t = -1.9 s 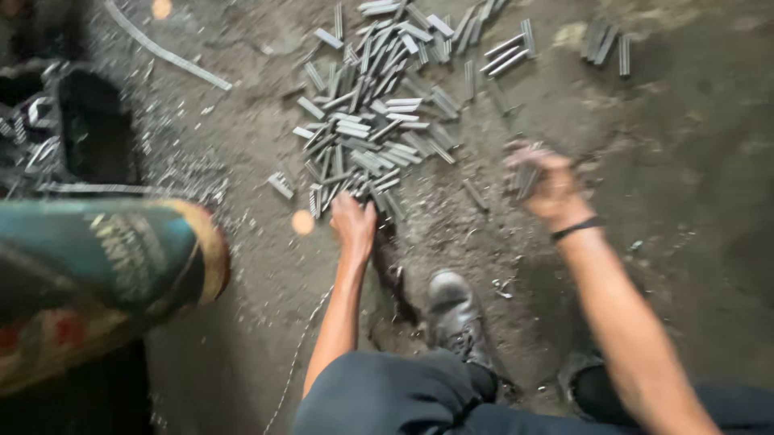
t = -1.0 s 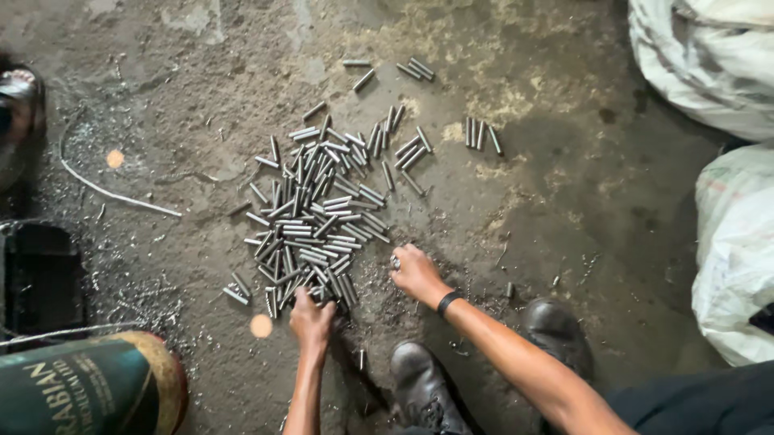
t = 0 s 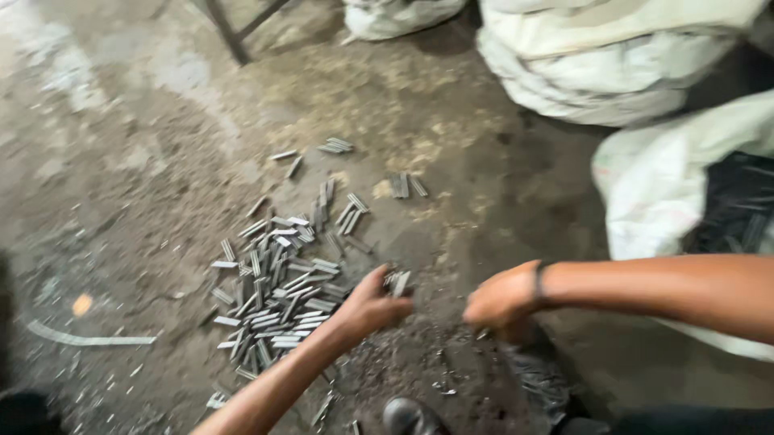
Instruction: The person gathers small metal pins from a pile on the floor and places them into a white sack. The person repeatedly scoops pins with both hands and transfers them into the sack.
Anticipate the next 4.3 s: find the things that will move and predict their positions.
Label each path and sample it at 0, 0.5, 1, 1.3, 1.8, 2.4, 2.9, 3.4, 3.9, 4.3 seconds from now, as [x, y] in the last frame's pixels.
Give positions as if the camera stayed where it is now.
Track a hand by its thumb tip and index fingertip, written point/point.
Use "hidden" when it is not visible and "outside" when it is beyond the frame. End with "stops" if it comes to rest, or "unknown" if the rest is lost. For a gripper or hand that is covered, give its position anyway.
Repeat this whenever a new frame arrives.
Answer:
bunch of metal pins: [397, 284] [762, 191] hidden hidden hidden hidden hidden hidden hidden hidden
small bunch of metal pins: [405, 185] [405, 185] [405, 185] [405, 185] [401, 187] [401, 188] [520, 262] hidden hidden hidden
left hand: [412, 307]/[405, 280] outside/[742, 142] [242, 251]/[204, 252] [239, 281]/[219, 275] [173, 416]/[155, 421] outside [221, 299]/[211, 298] [241, 214]/[233, 204] [296, 296]/[261, 296] [318, 342]/[289, 325]
right hand: [484, 333]/[482, 327] [748, 218]/[762, 206] [601, 178]/[610, 162] [417, 185]/[427, 171] [407, 190]/[411, 169] [398, 198]/[409, 197] [527, 236]/[509, 240] [575, 172]/[574, 160] [405, 229]/[393, 210] [323, 225]/[307, 211]

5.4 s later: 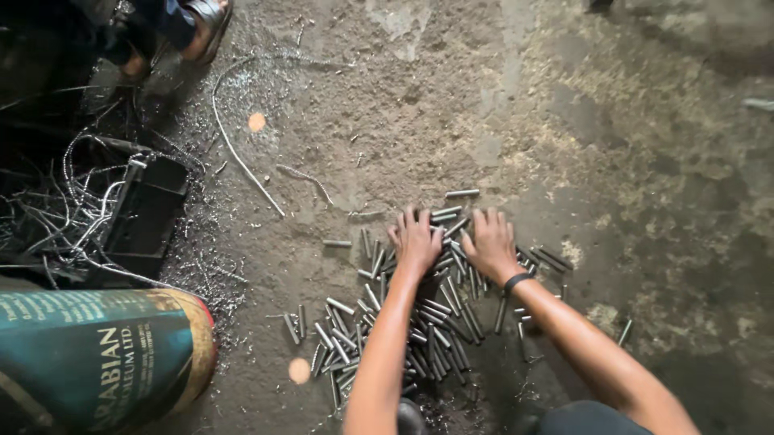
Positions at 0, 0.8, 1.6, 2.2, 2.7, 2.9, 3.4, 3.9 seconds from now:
small bunch of metal pins: [550, 259] [550, 259] [550, 259] [550, 259] [543, 251] [535, 251] stops
bunch of metal pins: hidden [438, 275] [490, 300] [496, 316] [471, 316] [449, 282] [430, 238] [463, 201]
left hand: [441, 232]/[427, 212] [440, 263]/[436, 256] [459, 270]/[489, 269] [477, 284]/[504, 287] [467, 279]/[467, 291] [449, 253]/[447, 257] [426, 229]/[425, 226] [454, 206]/[459, 200]
right hand: [462, 235]/[472, 211] [464, 324]/[464, 307] [514, 316]/[508, 299] [520, 314]/[517, 288] [541, 251]/[555, 231] [525, 258]/[547, 243] [529, 253]/[543, 247] [524, 256]/[540, 250]

